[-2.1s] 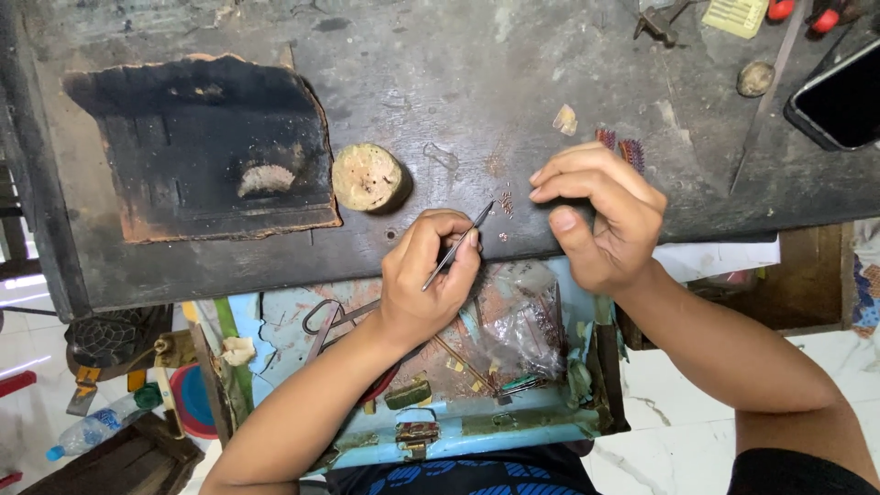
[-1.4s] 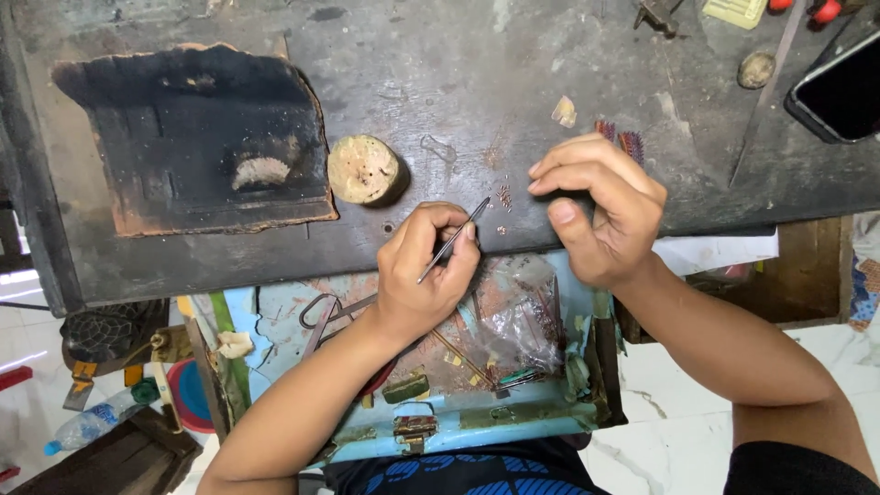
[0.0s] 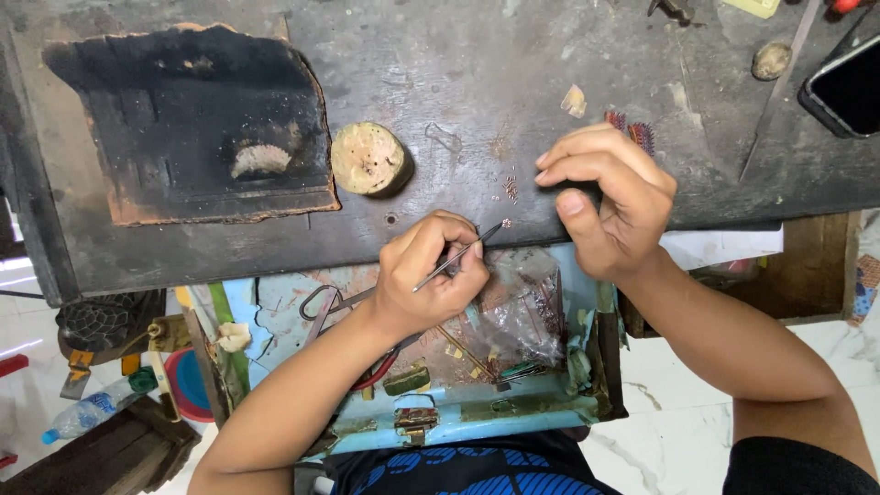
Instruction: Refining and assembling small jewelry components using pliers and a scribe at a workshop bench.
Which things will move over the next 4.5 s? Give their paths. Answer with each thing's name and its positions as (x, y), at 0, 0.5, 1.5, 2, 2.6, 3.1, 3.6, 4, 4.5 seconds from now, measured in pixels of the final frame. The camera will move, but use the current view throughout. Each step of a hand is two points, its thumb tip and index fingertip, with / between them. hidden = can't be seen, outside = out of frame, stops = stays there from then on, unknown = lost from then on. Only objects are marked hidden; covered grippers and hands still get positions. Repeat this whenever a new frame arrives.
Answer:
metal tweezers: (458, 257) (453, 246) (443, 229) (426, 228) (418, 256) (424, 264) (423, 258) (422, 245) (424, 244)
left hand: (477, 237)/(471, 246) (472, 227)/(469, 229) (468, 215)/(471, 213) (443, 222)/(448, 222) (470, 242)/(459, 229) (469, 248)/(457, 240) (469, 244)/(458, 236) (465, 235)/(457, 228) (471, 239)/(460, 229)
right hand: (565, 190)/(541, 181) (566, 190)/(542, 182) (532, 190)/(536, 185) (509, 215)/(515, 215) (514, 217)/(515, 220) (509, 216)/(512, 219) (504, 217)/(510, 223) (503, 217)/(509, 227) (505, 222)/(510, 232)

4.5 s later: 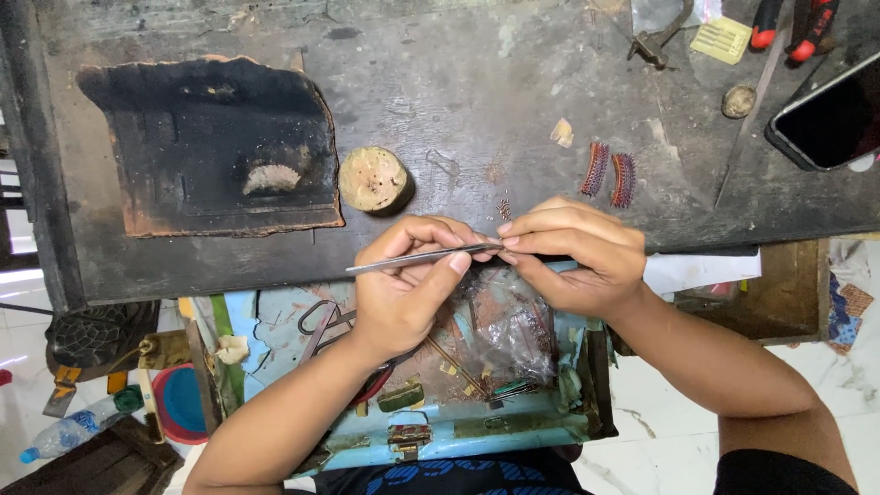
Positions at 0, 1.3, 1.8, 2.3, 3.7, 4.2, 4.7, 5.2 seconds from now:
metal tweezers: (424, 258) (432, 266) (445, 264) (450, 263) (465, 273) (475, 279) (439, 325) (483, 291)
left hand: (467, 255)/(457, 245) (472, 249)/(456, 259) (475, 247)/(462, 262) (474, 242)/(468, 258) (487, 253)/(477, 265) (496, 259)/(488, 265) (475, 306)/(470, 304) (469, 326)/(484, 323)
right hand: (499, 240)/(504, 248) (526, 212)/(529, 210) (523, 259)/(520, 257) (511, 257)/(508, 257) (510, 252)/(508, 252) (508, 252)/(507, 250) (510, 259)/(513, 247) (522, 262)/(524, 253)

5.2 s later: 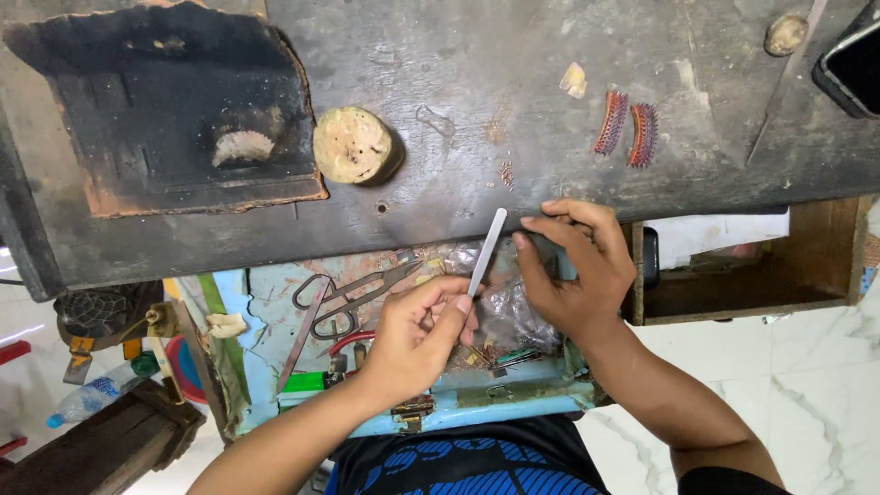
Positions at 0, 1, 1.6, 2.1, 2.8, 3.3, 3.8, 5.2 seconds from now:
right hand: (524, 232)/(527, 223) (546, 217)/(542, 208) (530, 227)/(517, 219) (546, 217)/(539, 211) (530, 223)/(524, 204) (536, 222)/(528, 214) (530, 221)/(526, 207) (528, 226)/(522, 199)

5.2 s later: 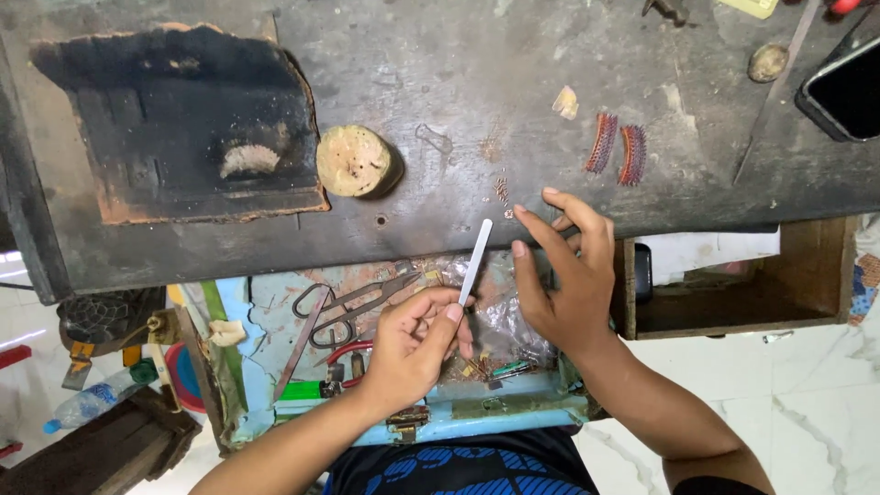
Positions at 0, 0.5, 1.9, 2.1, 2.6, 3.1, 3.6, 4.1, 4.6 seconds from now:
metal tweezers: (472, 271) (488, 263) (474, 275) (480, 267) (492, 262) (481, 265) (431, 331) (400, 355) (243, 166)
left hand: (459, 313)/(475, 306) (471, 302)/(490, 292) (462, 316)/(477, 309) (467, 308)/(481, 305) (475, 303)/(492, 291) (466, 306)/(484, 294) (410, 355)/(419, 348) (373, 377)/(382, 351) (248, 182)/(234, 140)
right hand: (522, 240)/(516, 214) (535, 236)/(525, 219) (523, 240)/(515, 221) (530, 239)/(523, 225) (535, 231)/(530, 222) (531, 231)/(528, 219) (509, 241)/(507, 210) (502, 250)/(496, 216) (512, 257)/(503, 243)

